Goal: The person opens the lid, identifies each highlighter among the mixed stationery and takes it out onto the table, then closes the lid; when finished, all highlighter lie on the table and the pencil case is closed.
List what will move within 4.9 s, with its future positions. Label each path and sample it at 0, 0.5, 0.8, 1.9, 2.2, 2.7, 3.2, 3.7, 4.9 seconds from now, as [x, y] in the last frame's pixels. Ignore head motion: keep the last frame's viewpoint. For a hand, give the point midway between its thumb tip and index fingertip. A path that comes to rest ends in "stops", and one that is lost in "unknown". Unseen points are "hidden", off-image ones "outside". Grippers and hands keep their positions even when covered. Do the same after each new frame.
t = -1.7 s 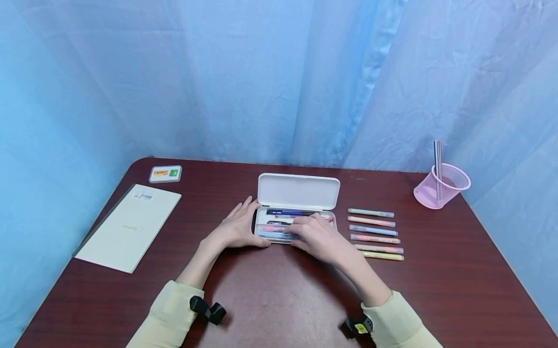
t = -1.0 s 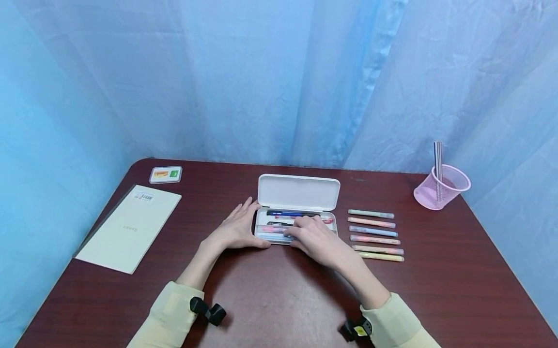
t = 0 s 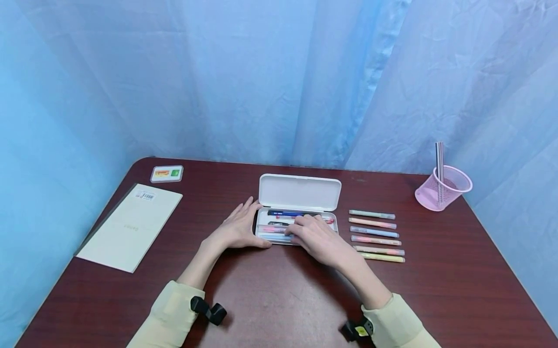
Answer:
light blue highlighter: [283, 238] [283, 236] [303, 233] [372, 249] [377, 256] [377, 260] stops
right hand: [293, 236] [295, 235] [313, 232] [383, 251] [389, 256] [388, 260] stops

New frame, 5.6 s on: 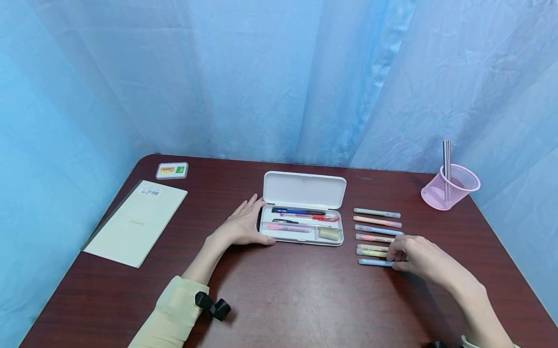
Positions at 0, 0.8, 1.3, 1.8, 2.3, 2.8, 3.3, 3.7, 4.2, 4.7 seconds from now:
right hand: [392, 264] [393, 261] [388, 253] [334, 234] [298, 229] [298, 232] [299, 233] stops

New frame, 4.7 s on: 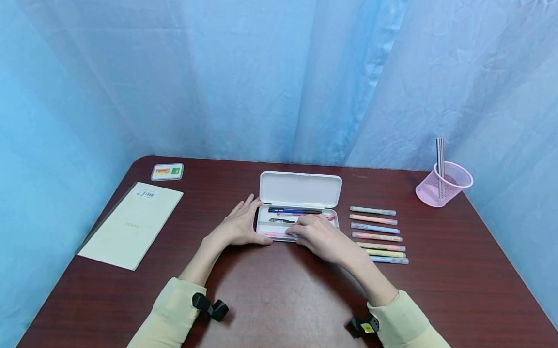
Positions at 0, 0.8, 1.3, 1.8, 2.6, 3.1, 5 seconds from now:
pink and lilac highlighter: [284, 236] [285, 236] [285, 235] [287, 235] [351, 242] [379, 255] [383, 265]
right hand: [296, 236] [296, 235] [296, 234] [300, 232] [360, 243] [392, 256] [395, 265]

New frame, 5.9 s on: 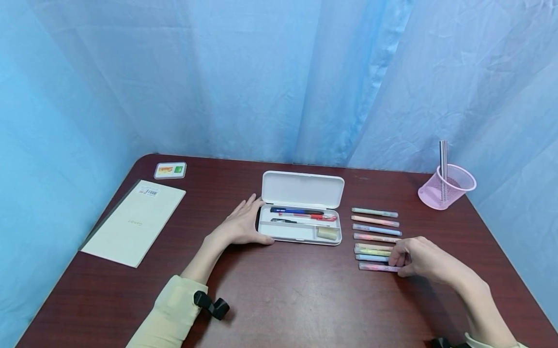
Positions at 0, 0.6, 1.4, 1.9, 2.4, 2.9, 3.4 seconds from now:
right hand: [396, 270] [398, 269] [398, 267] [385, 246] [358, 190] [338, 186] [338, 189]

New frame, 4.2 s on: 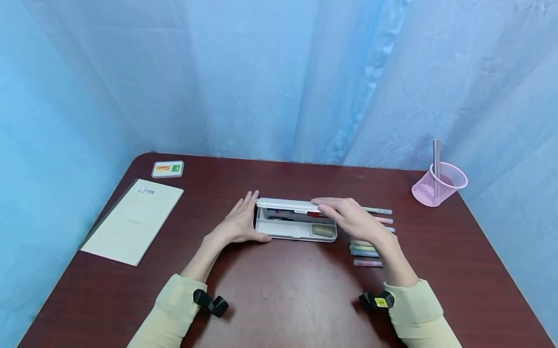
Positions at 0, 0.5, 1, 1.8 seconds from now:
left hand: [270, 214] [285, 209] [291, 216] unknown
right hand: [318, 204] [310, 215] [306, 220] [307, 224]

